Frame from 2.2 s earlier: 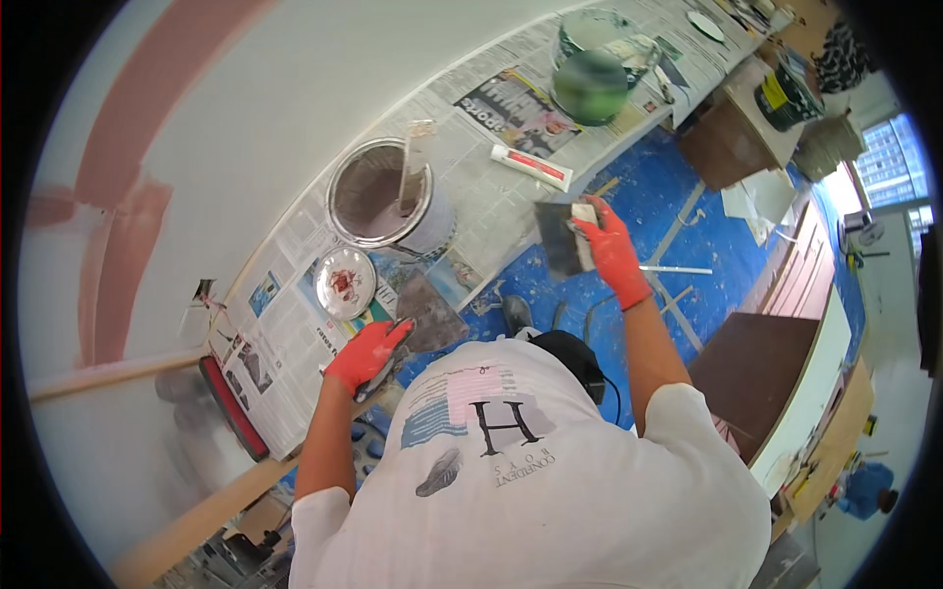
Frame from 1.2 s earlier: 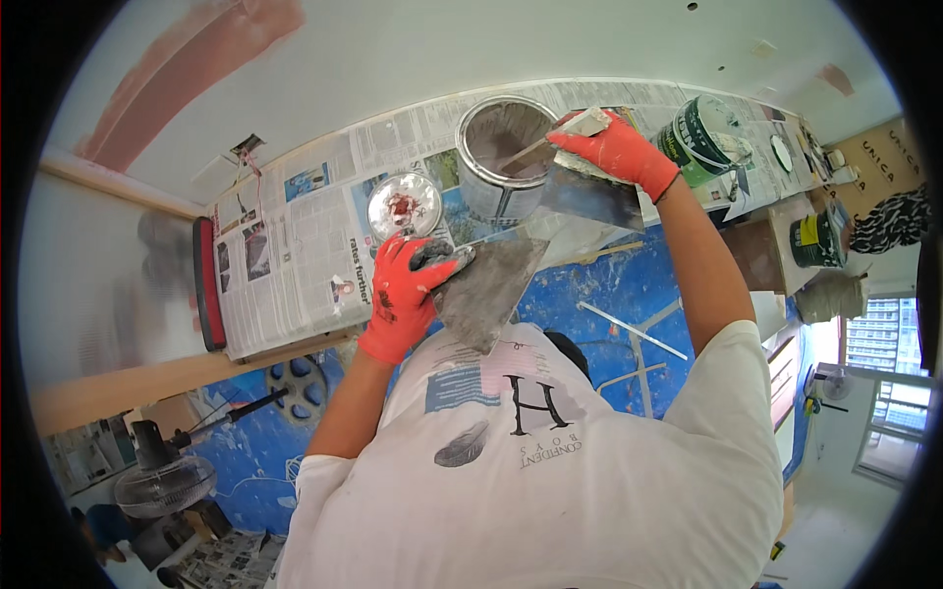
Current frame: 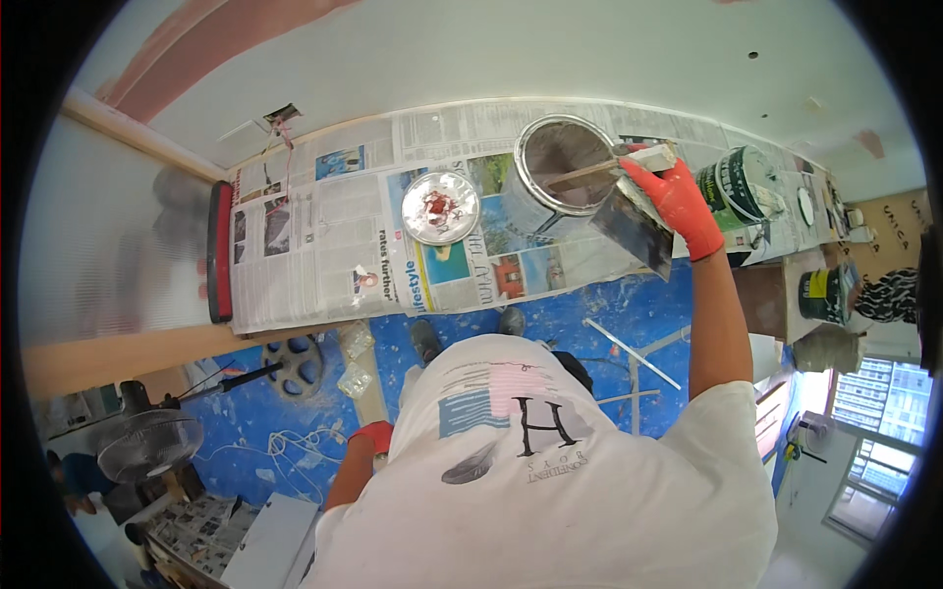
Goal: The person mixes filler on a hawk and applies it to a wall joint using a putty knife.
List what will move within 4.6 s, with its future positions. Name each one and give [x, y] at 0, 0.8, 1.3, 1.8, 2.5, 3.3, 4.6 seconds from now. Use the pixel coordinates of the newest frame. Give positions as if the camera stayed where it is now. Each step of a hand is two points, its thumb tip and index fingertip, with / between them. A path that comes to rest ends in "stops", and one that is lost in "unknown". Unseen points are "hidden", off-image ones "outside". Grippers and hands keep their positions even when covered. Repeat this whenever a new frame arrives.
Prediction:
wide triangular putty knife: hidden [391, 432] [325, 353] [343, 282] [447, 177] [546, 152] [535, 154]
rectangular scraper with white grip: [635, 228] [662, 193] [638, 185] [644, 204] [731, 244] [718, 279] [689, 391]
wooden stirring stick: [607, 166] [619, 147] [622, 146] [616, 163] [676, 176] [664, 188] [642, 230]
left hand: [396, 440]/[389, 436] [391, 428]/[398, 436] [316, 360]/[347, 364] [328, 300]/[360, 311] [403, 231]/[418, 203] [516, 149]/[541, 161] [521, 185]/[537, 171]
right hand: [627, 164]/[627, 157] [648, 120]/[649, 121] [621, 130]/[630, 132] [636, 141]/[628, 143] [744, 204]/[743, 171] [742, 246]/[739, 224] [694, 338]/[695, 305]

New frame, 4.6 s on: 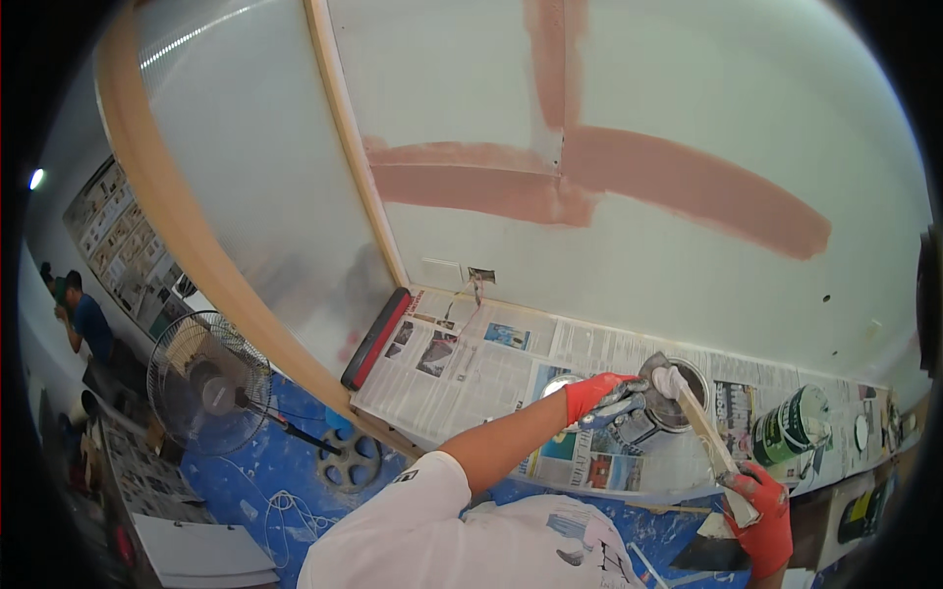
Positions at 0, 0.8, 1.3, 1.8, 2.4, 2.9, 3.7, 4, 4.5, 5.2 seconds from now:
wide triangular putty knife: [653, 380] [647, 379] [654, 387] [656, 391] [626, 382] [566, 324] [468, 400] [442, 405] [440, 394] [472, 398]
rectangular scraper with white grip: [715, 545] [721, 552] [742, 540] [762, 530] [793, 497] [703, 498] [579, 408] [575, 408] [571, 410] [584, 404]
wooden stirring stick: [707, 437] [716, 446] [741, 437] [759, 424] [772, 403] [696, 374] stops
left hand: [638, 399]/[650, 392] [626, 386]/[639, 383] [628, 381]/[639, 390] [632, 381]/[638, 394] [590, 396]/[598, 390] [544, 362]/[543, 335] [450, 413]/[463, 423] [424, 420]/[438, 429] [424, 409]/[437, 419] [446, 429]/[459, 416]
right hand: [726, 510]/[730, 482] [743, 511]/[747, 488] [753, 496]/[769, 465] [775, 478]/[787, 447] [801, 433]/[812, 398] [729, 461]/[710, 469] [589, 422]/[584, 408] [581, 427]/[578, 412] [573, 428]/[572, 416] [585, 418]/[592, 405]

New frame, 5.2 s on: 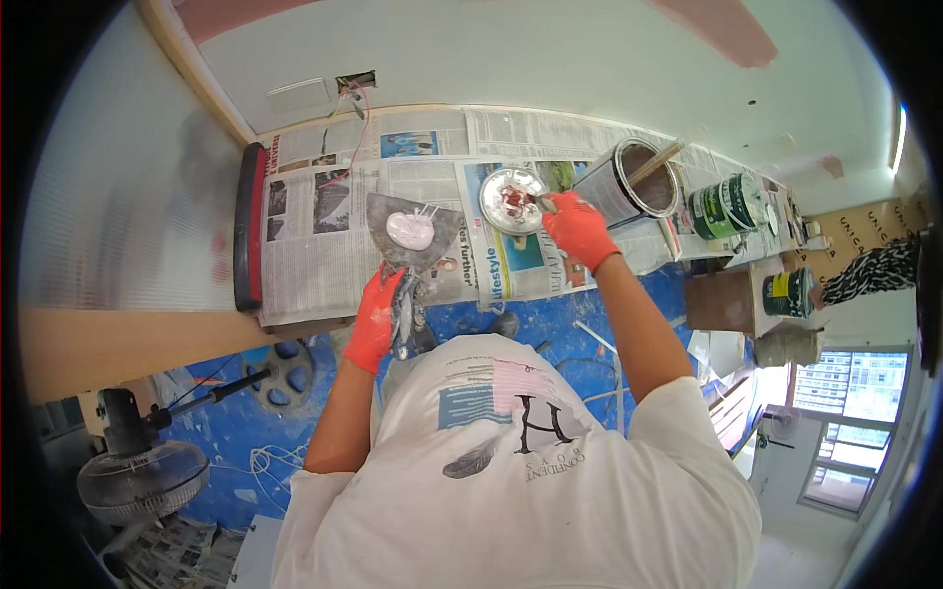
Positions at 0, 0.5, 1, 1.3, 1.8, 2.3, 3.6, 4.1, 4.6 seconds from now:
wide triangular putty knife: [410, 239] [405, 254] [404, 255] [412, 246] [418, 248] [444, 253] [587, 225] [672, 263] [628, 257]
rectangular scraper with white grip: [539, 202] [520, 206] [520, 210] [458, 233] [457, 245] [475, 259] [652, 302] [693, 294] [716, 270]
left hand: [399, 293]/[403, 267] [391, 295]/[404, 285] [393, 308]/[398, 284] [408, 300]/[411, 272] [420, 280]/[427, 267] [448, 292]/[452, 277] [600, 309]/[600, 279] [664, 325]/[677, 306] [602, 347]/[624, 316]
right hand: [548, 217]/[547, 200] [531, 225]/[528, 211] [534, 220]/[528, 206] [478, 254]/[464, 225] [464, 271]/[453, 244] [489, 285]/[478, 262] [655, 329]/[663, 288] [675, 328]/[707, 288] [699, 298]/[733, 265]

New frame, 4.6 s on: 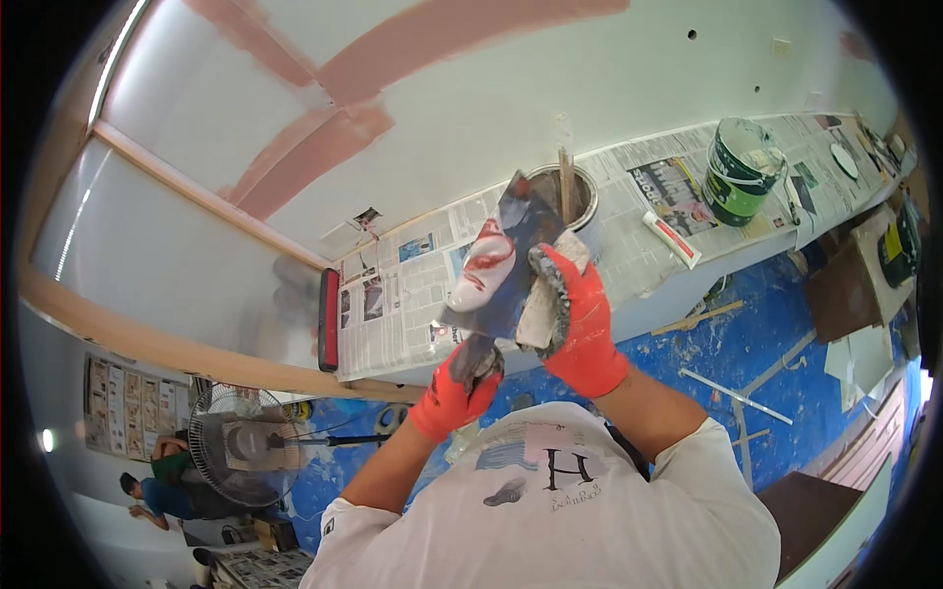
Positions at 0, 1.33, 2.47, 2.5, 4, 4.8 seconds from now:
wide triangular putty knife: [483, 287] [376, 321] [381, 273] [386, 276] [386, 274] [363, 300]
rectangular scraper with white grip: [516, 265] [375, 296] [388, 267] [389, 263] [386, 258] [396, 277]
left hand: [487, 373]/[485, 341] [353, 345]/[374, 326] [387, 305]/[395, 292] [388, 306]/[398, 294] [389, 303]/[397, 292] [349, 320]/[367, 323]
right hand: [526, 303]/[538, 249] [413, 313]/[365, 308] [398, 288]/[383, 274] [398, 286]/[382, 273] [390, 277]/[383, 262] [429, 300]/[387, 284]

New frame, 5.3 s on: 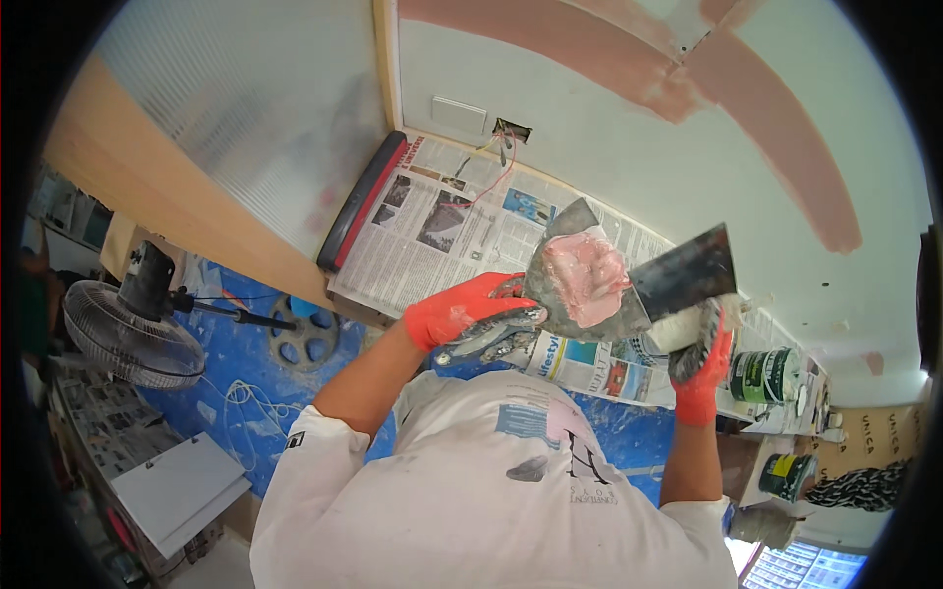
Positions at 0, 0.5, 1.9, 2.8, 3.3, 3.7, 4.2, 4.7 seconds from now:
wide triangular putty knife: [578, 283] [561, 226] [618, 300] [556, 319] [561, 232] [567, 249] [539, 236] [510, 223]
rectangular scraper with white grip: [685, 287] [601, 335] [664, 278] [623, 305] [570, 273] [589, 273] [564, 263] [536, 238]
left hand: [524, 310]/[540, 297] [511, 263]/[523, 265] [556, 365]/[554, 332] [502, 330]/[514, 330] [548, 309]/[551, 279] [548, 315]/[560, 278] [527, 299]/[531, 267] [498, 273]/[506, 249]
right hand: [674, 338]/[688, 305] [616, 356]/[615, 338] [641, 304]/[681, 274] [635, 338]/[623, 311] [581, 301]/[591, 273] [587, 302]/[598, 272] [572, 277]/[581, 250] [527, 265]/[533, 237]

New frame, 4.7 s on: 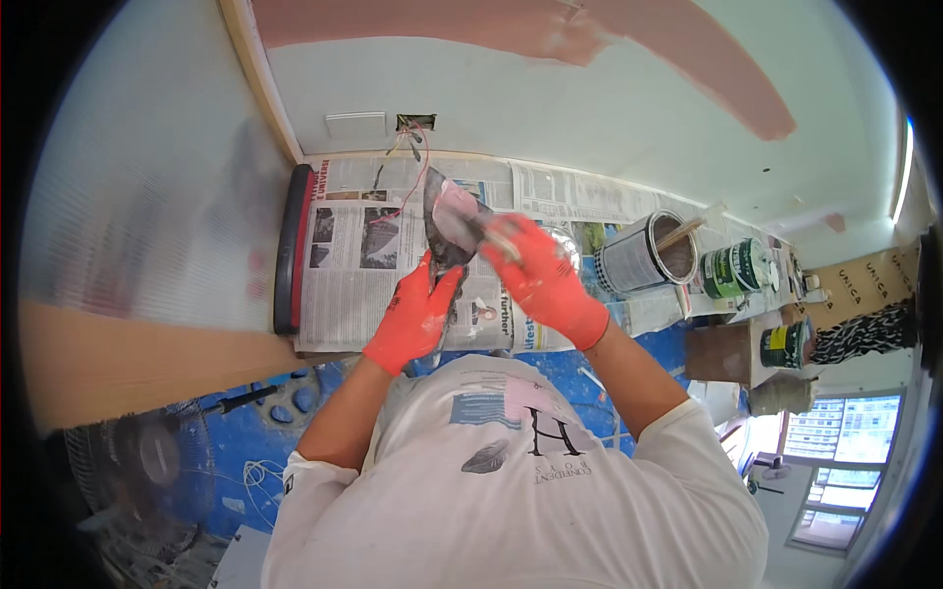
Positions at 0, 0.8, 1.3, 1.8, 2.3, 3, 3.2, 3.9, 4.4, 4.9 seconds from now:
wide triangular putty knife: [449, 224] [419, 277] [397, 205] [421, 220] [408, 233] [402, 241] [415, 270] [421, 279] [399, 224] [429, 242]
rectangular scraper with white grip: [483, 233] [474, 278] [564, 214] [453, 267] [456, 248] [454, 250] [460, 259] [514, 281] [514, 243] [481, 231]
left hand: [457, 279]/[454, 251] [354, 305]/[395, 305] [398, 270]/[405, 259] [431, 286]/[430, 261] [418, 291]/[415, 265] [403, 287]/[409, 262] [369, 306]/[389, 306] [365, 321]/[393, 307] [378, 317]/[409, 272] [418, 345]/[438, 312]
right hand: [483, 262]/[480, 232] [506, 307]/[474, 278] [569, 255]/[563, 209] [461, 291]/[446, 259] [459, 273]/[450, 237] [464, 274]/[447, 239] [483, 285]/[450, 247] [552, 291]/[507, 277] [522, 285]/[533, 239] [497, 256]/[504, 228]

